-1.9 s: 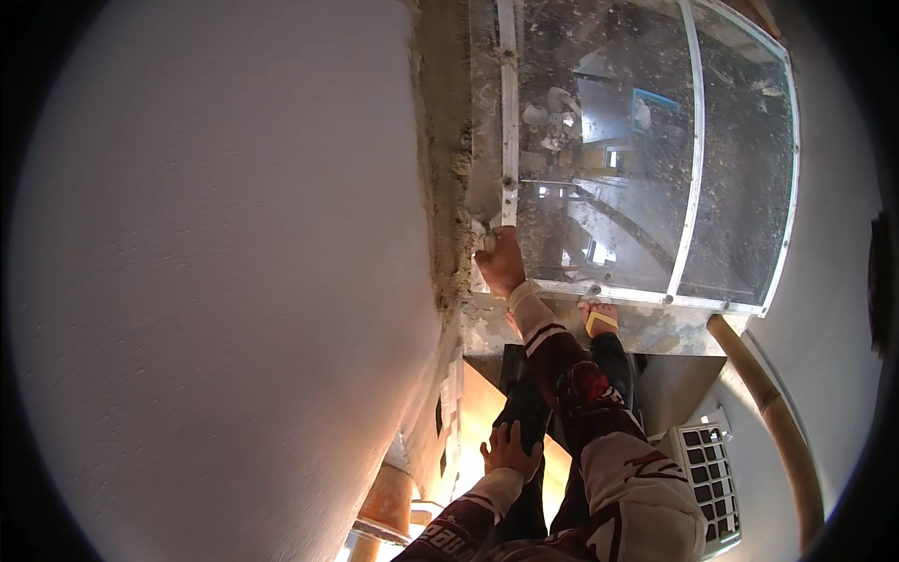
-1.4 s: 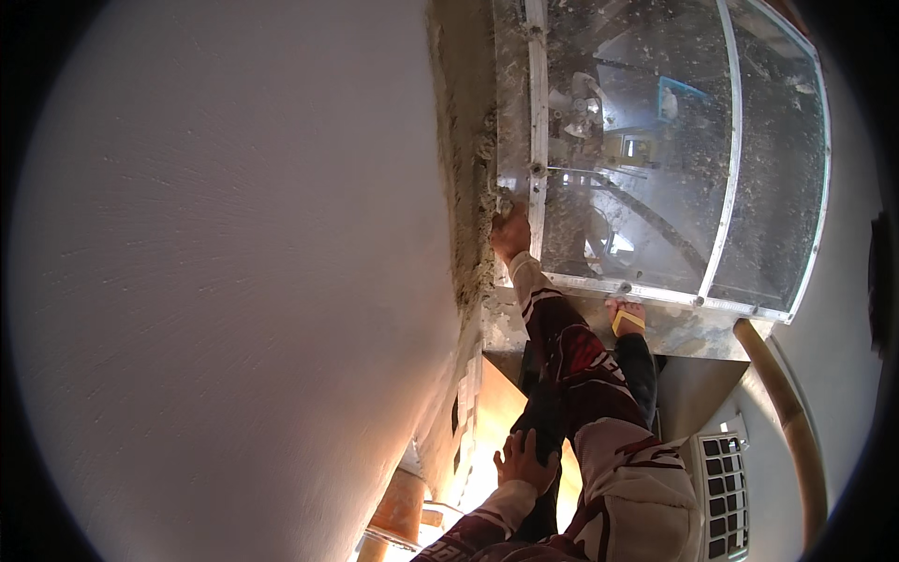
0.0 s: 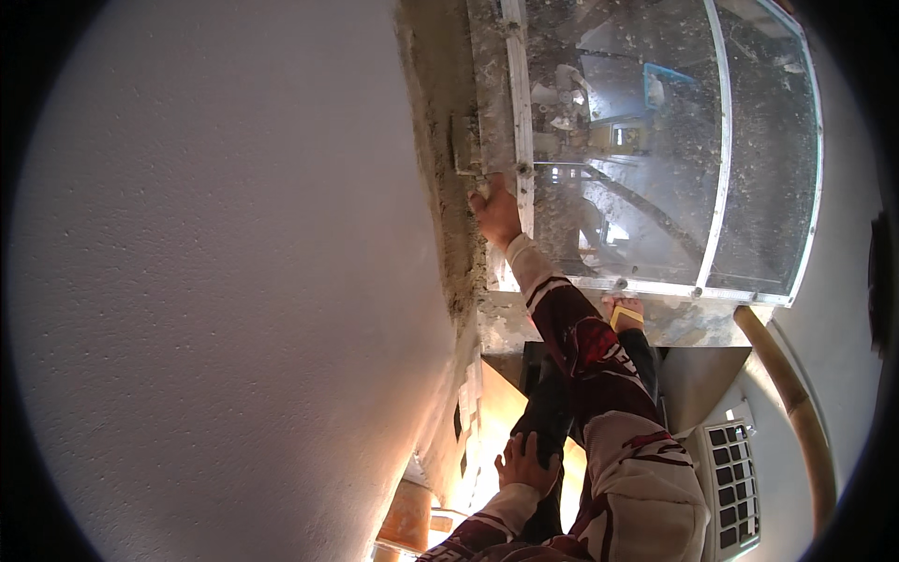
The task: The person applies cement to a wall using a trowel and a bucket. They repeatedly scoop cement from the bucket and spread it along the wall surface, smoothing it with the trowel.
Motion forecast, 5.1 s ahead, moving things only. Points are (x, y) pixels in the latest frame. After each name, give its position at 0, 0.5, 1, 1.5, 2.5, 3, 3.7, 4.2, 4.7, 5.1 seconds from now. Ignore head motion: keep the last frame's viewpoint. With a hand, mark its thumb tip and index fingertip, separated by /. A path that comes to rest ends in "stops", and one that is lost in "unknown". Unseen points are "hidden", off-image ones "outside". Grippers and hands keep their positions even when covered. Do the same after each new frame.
metal trowel with wooden handle: (466, 163) (479, 165) (456, 151) (450, 119) (463, 115) (475, 213) (467, 240) (466, 194) (480, 292) (475, 320)
right hand: (474, 193)/(490, 180) (485, 178)/(502, 172) (472, 193)/(487, 168) (473, 165)/(485, 144) (465, 171)/(478, 148) (477, 263)/(486, 237) (473, 290)/(478, 269) (472, 250)/(480, 229) (481, 337)/(488, 326) (468, 358)/(478, 351)

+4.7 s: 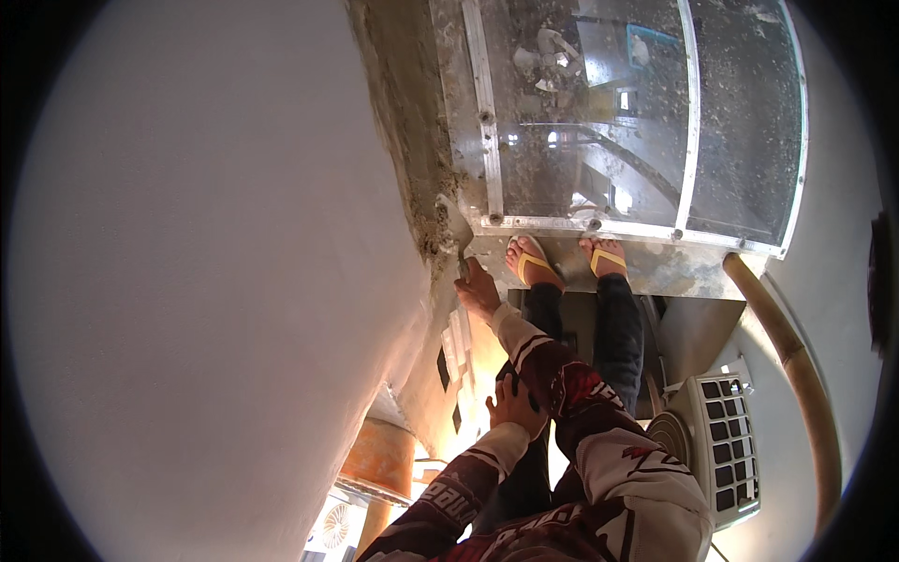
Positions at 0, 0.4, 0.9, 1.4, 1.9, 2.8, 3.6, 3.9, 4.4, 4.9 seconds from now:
metal trowel with wooden handle: (455, 236) (452, 264) (457, 266) (452, 273) (449, 278) (441, 233) (439, 191) (435, 170) (425, 148) (418, 115)
right hand: (458, 279)/(465, 269) (446, 301)/(456, 294) (457, 308)/(466, 302) (441, 306)/(449, 302) (439, 314)/(448, 311) (430, 262)/(436, 251) (416, 211)/(426, 201) (422, 192)/(436, 186) (423, 192)/(436, 177) (419, 163)/(433, 154)

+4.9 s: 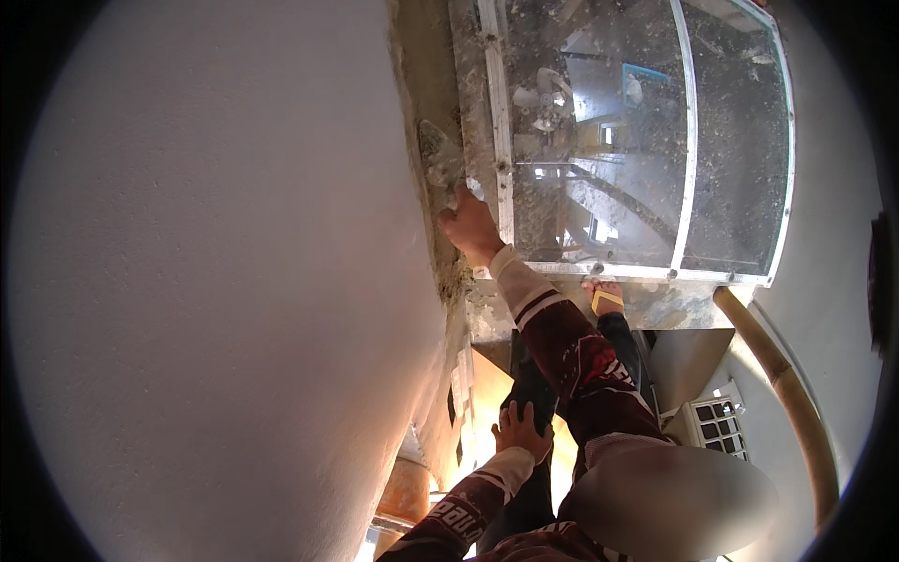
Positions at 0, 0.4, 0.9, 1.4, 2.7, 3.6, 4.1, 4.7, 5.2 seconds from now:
metal trowel with wooden handle: (445, 163) (441, 141) (436, 110) (441, 100) (435, 82) (444, 91) (447, 147) (451, 180) (460, 254)
right hand: (445, 211)/(457, 203) (441, 186)/(453, 171) (433, 156)/(446, 138) (438, 140)/(451, 127) (441, 128)/(451, 117) (444, 143)/(456, 127) (450, 196)/(461, 174) (454, 234)/(464, 218) (465, 298)/(473, 289)

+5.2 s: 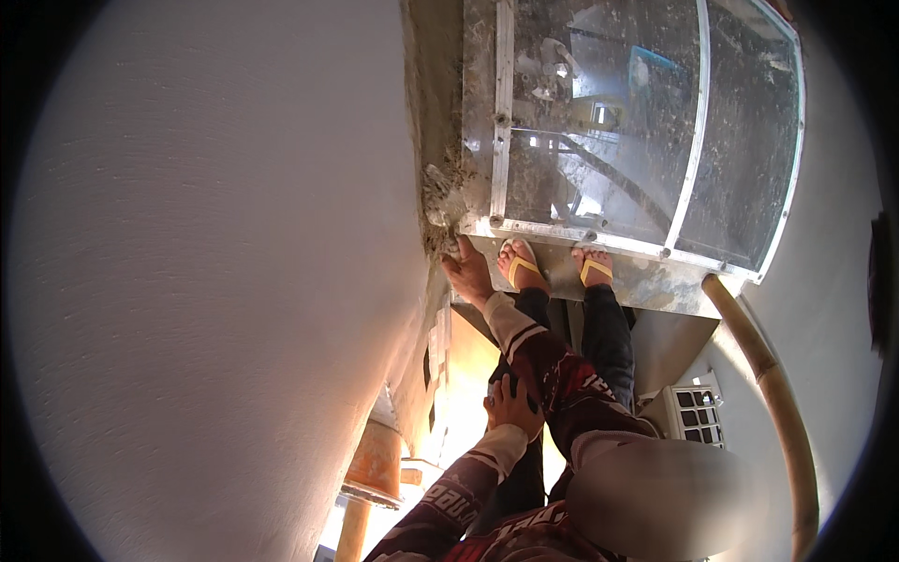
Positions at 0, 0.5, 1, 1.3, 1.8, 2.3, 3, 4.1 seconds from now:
metal trowel with wooden handle: (445, 207) (447, 235) (449, 250) (446, 244) (443, 244) (443, 241) (462, 411) (374, 491)
left hand: (537, 408)/(519, 378) (531, 421)/(510, 385) (526, 410)/(513, 385) (518, 399)/(509, 382) (527, 401)/(510, 382) (537, 419)/(514, 380) (558, 401)/(533, 380) (571, 412)/(547, 395)
right hand: (447, 253)/(456, 245) (440, 278)/(450, 270) (444, 291)/(454, 284) (439, 278)/(450, 272) (439, 286)/(449, 279) (441, 284)/(451, 275) (513, 447)/(509, 427) (427, 491)/(423, 486)

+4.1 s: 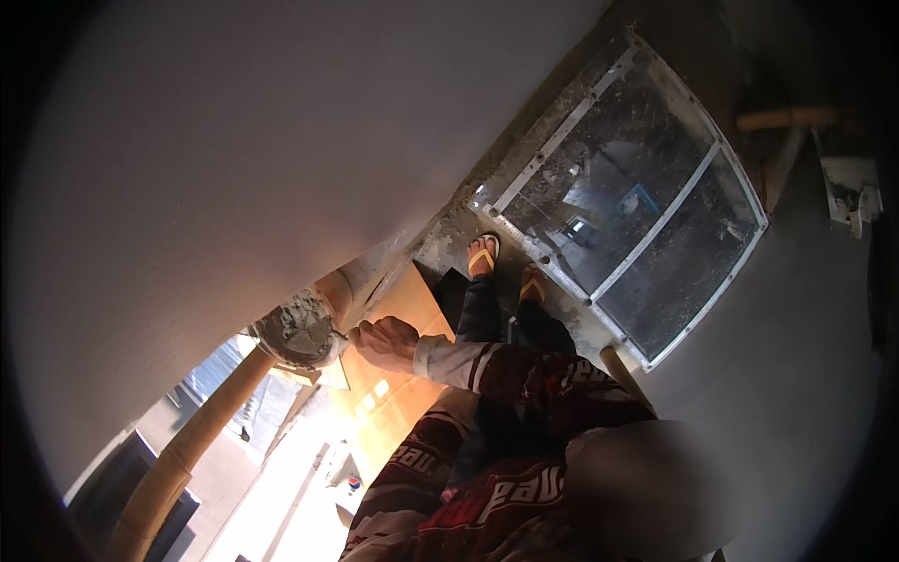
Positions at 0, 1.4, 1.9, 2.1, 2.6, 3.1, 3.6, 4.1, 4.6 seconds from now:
metal trowel with wooden handle: (317, 330) (450, 244) (431, 226) (418, 243) (421, 244) (412, 256) (430, 239) (441, 251) (434, 247)
left hand: (487, 366)/(473, 345) (475, 359)/(468, 337) (464, 363)/(458, 333) (460, 360)/(453, 334) (462, 356)/(458, 331) (463, 359)/(458, 334) (462, 359)/(454, 335) (466, 355)/(455, 335) (466, 367)/(463, 352)
right hand: (367, 351)/(366, 344) (449, 275)/(451, 269) (421, 251)/(426, 248) (410, 272)/(412, 272) (417, 270)/(419, 269) (407, 278)/(407, 282) (405, 261)/(407, 259) (416, 264)/(415, 267) (404, 273)/(404, 277)

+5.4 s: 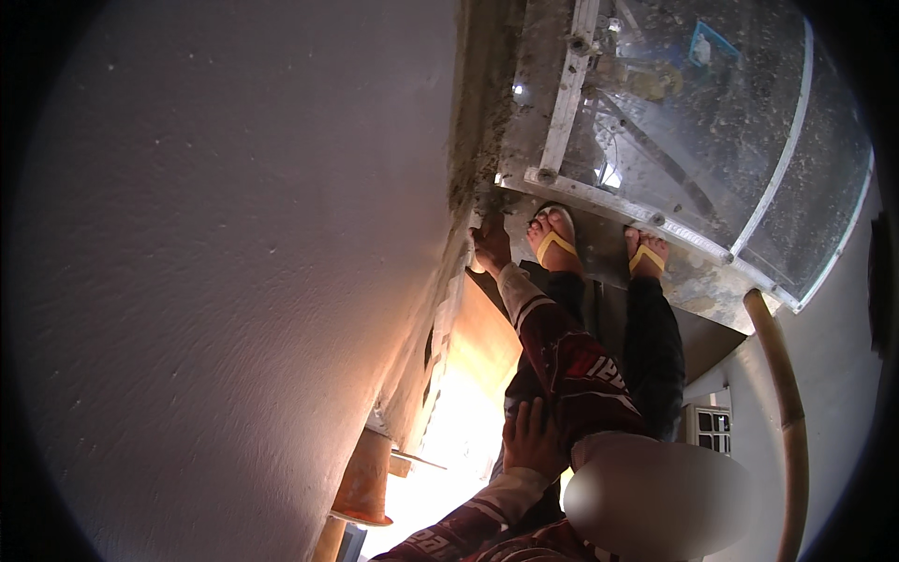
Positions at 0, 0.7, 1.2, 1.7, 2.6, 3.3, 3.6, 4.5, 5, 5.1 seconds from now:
metal trowel with wooden handle: (487, 204) (495, 194) (487, 194) (477, 247) (474, 212) (452, 265) (470, 243) (561, 101) (530, 78) (518, 73)
right hand: (473, 226)/(490, 217) (495, 205)/(504, 200) (483, 215)/(491, 208) (483, 267)/(494, 258) (472, 263)/(474, 262) (467, 311)/(474, 300) (480, 290)/(488, 288) (547, 156)/(559, 144) (522, 103)/(534, 92) (520, 93)/(532, 85)

